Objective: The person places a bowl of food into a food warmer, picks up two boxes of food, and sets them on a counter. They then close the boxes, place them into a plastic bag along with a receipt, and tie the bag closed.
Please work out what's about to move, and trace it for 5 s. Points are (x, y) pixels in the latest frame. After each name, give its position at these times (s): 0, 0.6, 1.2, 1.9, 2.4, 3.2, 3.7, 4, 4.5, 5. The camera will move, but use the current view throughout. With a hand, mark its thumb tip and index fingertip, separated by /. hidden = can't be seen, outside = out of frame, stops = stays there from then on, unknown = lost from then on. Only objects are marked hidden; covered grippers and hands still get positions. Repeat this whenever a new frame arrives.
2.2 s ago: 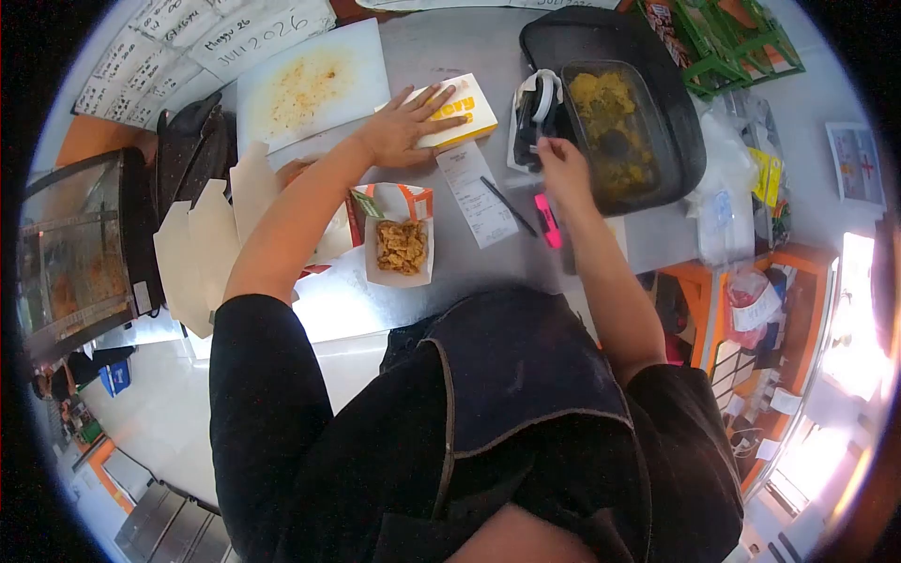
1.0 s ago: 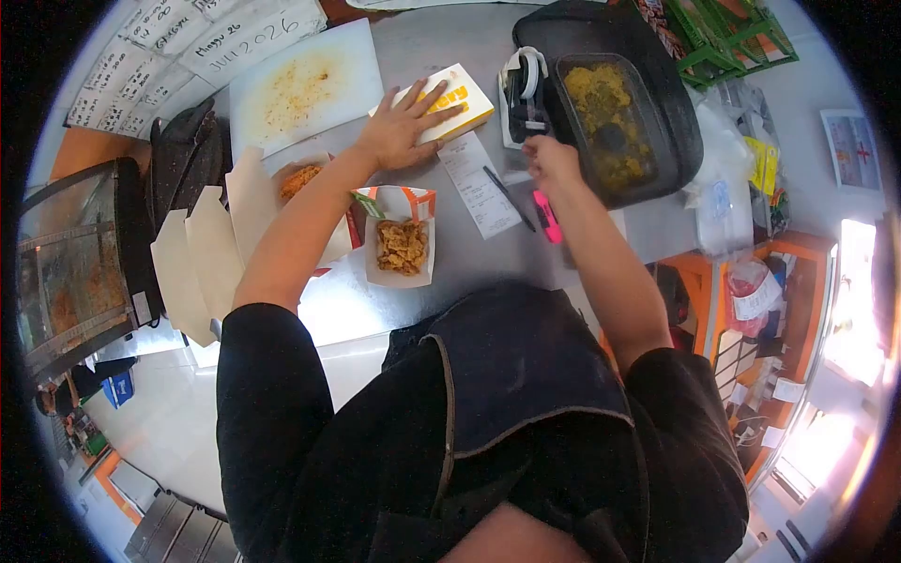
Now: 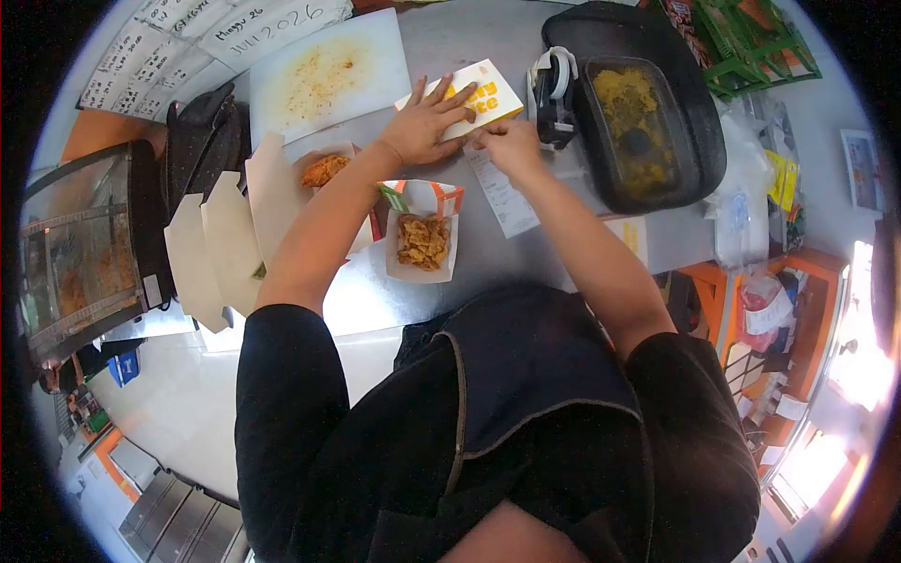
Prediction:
clear plastic bag: hidden hidden hidden hidden (737, 149) (783, 145) (830, 197) (778, 227) (764, 199) (765, 208)
left hand: (462, 141)/(470, 117) (456, 142)/(465, 120) (496, 126)/(530, 93) (538, 76)/(532, 36) (655, 241)/(629, 215) (756, 249)/(748, 227) (771, 244)/(759, 211) (768, 228)/(772, 222) (757, 238)/(750, 213) (761, 231)/(756, 233)
right hand: (476, 136)/(477, 139) (482, 132)/(485, 131) (638, 280)/(642, 272) (771, 173)/(770, 166) (744, 156)/(743, 155) (812, 152)/(807, 144) (842, 215)/(843, 202) (798, 218)/(796, 206) (791, 188)/(782, 179) (760, 249)/(763, 235)

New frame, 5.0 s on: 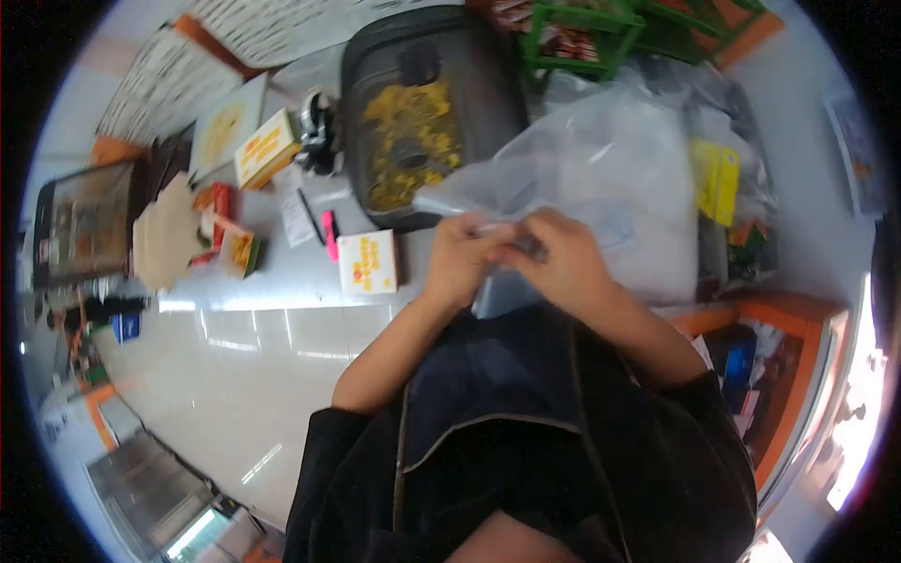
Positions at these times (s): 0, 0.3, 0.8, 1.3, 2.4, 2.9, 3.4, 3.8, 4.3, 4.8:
clear plastic bag: (521, 190) (510, 204) (537, 234) (520, 86) (504, 200) (488, 223) (483, 236) (485, 234) (427, 248) (423, 254)
left hand: (506, 230)/(511, 236) (327, 195)/(347, 208) (494, 219)/(492, 191) (423, 154)/(425, 116) (371, 260)/(371, 214) (436, 269)/(412, 233) (437, 299)/(394, 247) (442, 291)/(410, 258) (407, 297)/(370, 269) (393, 289)/(367, 264)
right hand: (502, 258)/(522, 238) (615, 175)/(617, 172) (583, 188)/(566, 158) (606, 116)/(603, 103) (582, 195)/(599, 144) (586, 213)/(581, 169) (757, 156)/(760, 149) (779, 151)/(778, 149) (448, 300)/(442, 291) (460, 281)/(425, 270)

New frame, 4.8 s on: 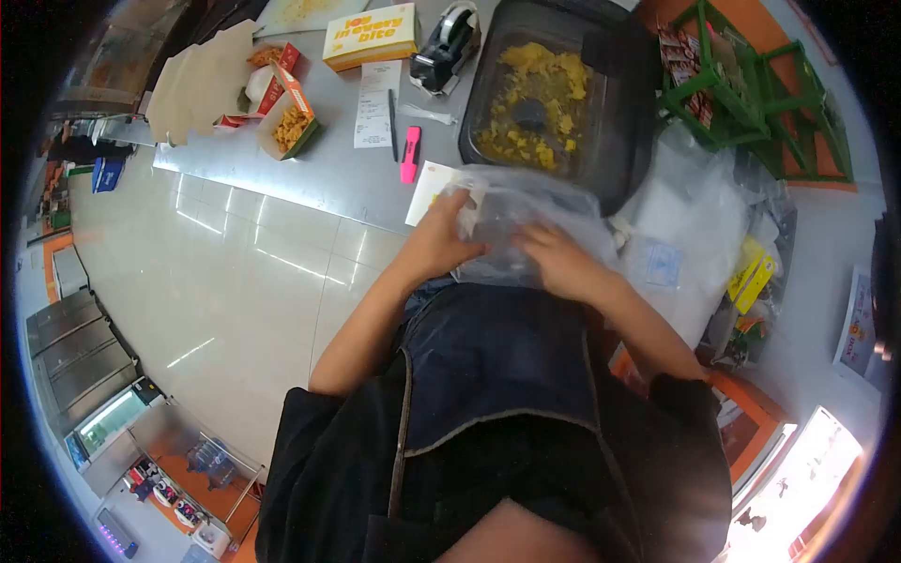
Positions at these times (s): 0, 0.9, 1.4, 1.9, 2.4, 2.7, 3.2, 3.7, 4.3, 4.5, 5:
large white and yellow food box: (372, 37) (335, 34) (444, 221) (518, 249) (459, 269) stops
small white and green food box: (431, 194) (431, 194) (431, 194) (431, 194) (431, 194) (431, 194) (431, 194) (431, 194) (428, 211) (405, 128) (542, 239)
clear plastic bag: (528, 222) (511, 220) (535, 248) (535, 241) (534, 239) (530, 237) (535, 244) (520, 251) (510, 275) (527, 256) (528, 249)
white paper receipt: (376, 104) (376, 104) hidden hidden hidden hidden (608, 194) (431, 123) stops
left hand: (486, 244)/(467, 205) (475, 246)/(491, 191) (475, 243)/(501, 206) (471, 245)/(490, 190) (466, 250)/(478, 190) (466, 250)/(481, 194) (464, 245)/(478, 187) (465, 255)/(477, 195) (468, 290)/(491, 247) (468, 260)/(480, 211) (469, 243)/(481, 178)
right hand: (546, 262)/(518, 237) (353, 34)/(349, 6) (508, 314)/(526, 209) (541, 290)/(571, 223) (517, 294)/(532, 289) (519, 286)/(531, 282) (632, 240)/(628, 236) (452, 134)/(451, 112) (464, 232)/(404, 191) (429, 178)/(378, 76) (528, 277)/(560, 205)

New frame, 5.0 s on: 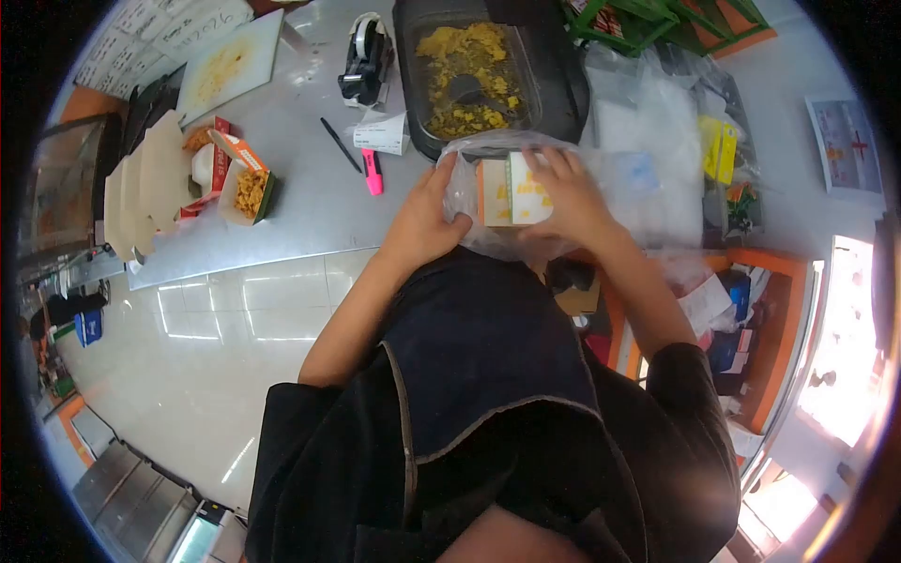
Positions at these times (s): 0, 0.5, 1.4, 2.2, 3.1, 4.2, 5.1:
large white and yellow food box: (487, 193) (522, 186) hidden hidden (529, 208) stops
small white and green food box: (527, 189) (547, 186) hidden hidden (491, 177) stops
clear plastic bag: (521, 197) (544, 186) (581, 180) (563, 181) (542, 180) (512, 168) (528, 175)
left hand: (466, 216)/(451, 154) (429, 186)/(432, 161) (530, 250)/(569, 173) (526, 245)/(558, 211) (572, 184)/(555, 183) (527, 164)/(517, 153) (532, 186)/(541, 164)
right hand: (530, 227)/(530, 148) (658, 196)/(652, 185) (587, 135)/(577, 137) (578, 164)/(584, 136) (724, 328)/(734, 314) (736, 367)/(743, 351) (734, 367)/(734, 353)

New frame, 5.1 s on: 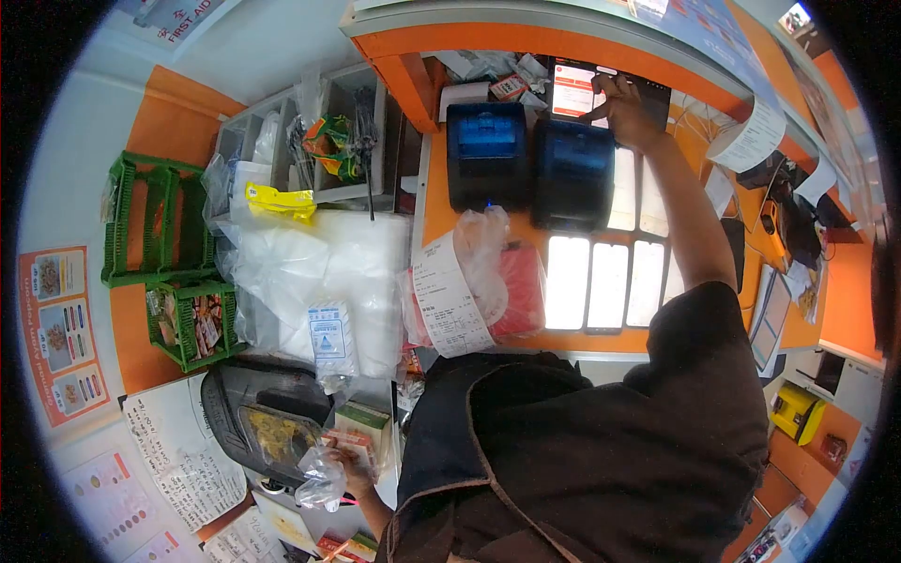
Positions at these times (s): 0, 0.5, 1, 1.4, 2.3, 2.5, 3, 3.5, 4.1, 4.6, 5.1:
large white and yellow food box: (372, 434) (372, 434) (372, 434) (348, 443) (358, 518) (395, 530) (396, 545) (386, 551) stops
clear plastic bag: (341, 457) (339, 457) (341, 480) (300, 519) (368, 559) outside (379, 553) (376, 553) (375, 553) (376, 551) (363, 560)
white paper receipt: (330, 496) (330, 496) (330, 496) (330, 496) (330, 496) (330, 496) (328, 502) (318, 527) stops
thin white zip tie: hidden hidden hidden hidden hidden hidden hidden hidden hidden (334, 507) (308, 525)
left hand: (349, 453)/(334, 439) (327, 454)/(339, 444) (319, 489)/(338, 465) (252, 555)/(282, 557) outside outside (380, 552)/(376, 555) (378, 553)/(376, 554) (378, 553)/(375, 554) (380, 551)/(376, 554) (370, 561)/(364, 562)
right hand: (612, 120)/(587, 118) (629, 108)/(610, 89) (364, 456)/(313, 477) (343, 480)/(306, 468) (359, 536)/(358, 536) (395, 543)/(395, 546) (332, 507)/(320, 506) (319, 511)/(313, 507) (323, 502)/(318, 503) (329, 499)/(332, 495) (294, 521)/(293, 520)

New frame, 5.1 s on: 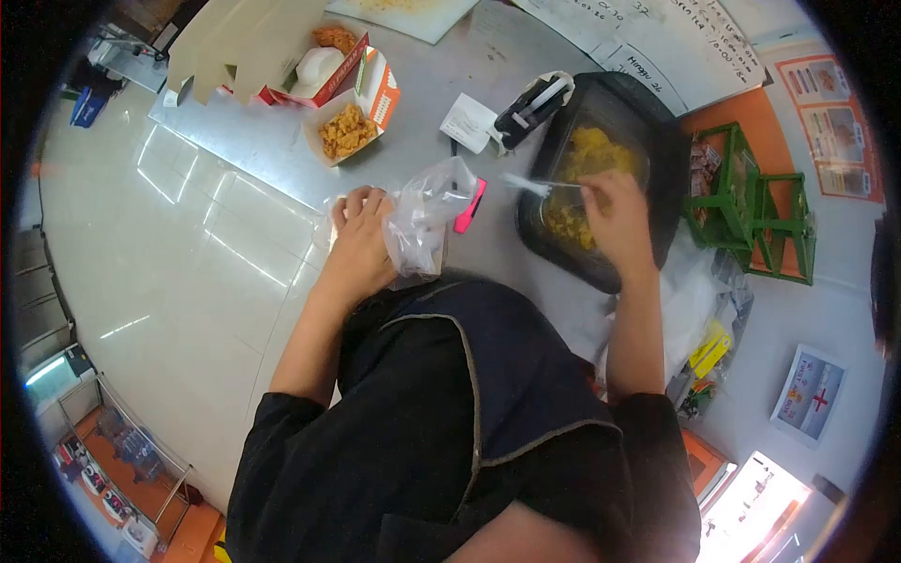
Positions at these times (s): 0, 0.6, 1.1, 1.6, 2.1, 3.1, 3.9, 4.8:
clear plastic bag: (418, 222) (405, 208) (413, 225) (427, 235) (425, 249) (391, 222) stops
thin white zip tie: (552, 184) (431, 243) hidden hidden hidden (428, 233) stops
left hand: (411, 238)/(405, 214) (423, 216)/(415, 221) (417, 247)/(414, 231) (394, 217)/(394, 203) (408, 238)/(403, 218) (408, 231)/(405, 224) stops
right hand: (589, 191)/(585, 182) (446, 245)/(447, 231) (436, 240)/(440, 219) (445, 251)/(440, 233) (435, 249)/(434, 233) (438, 236)/(450, 218) (445, 225)/(473, 211) (443, 223)/(474, 214)

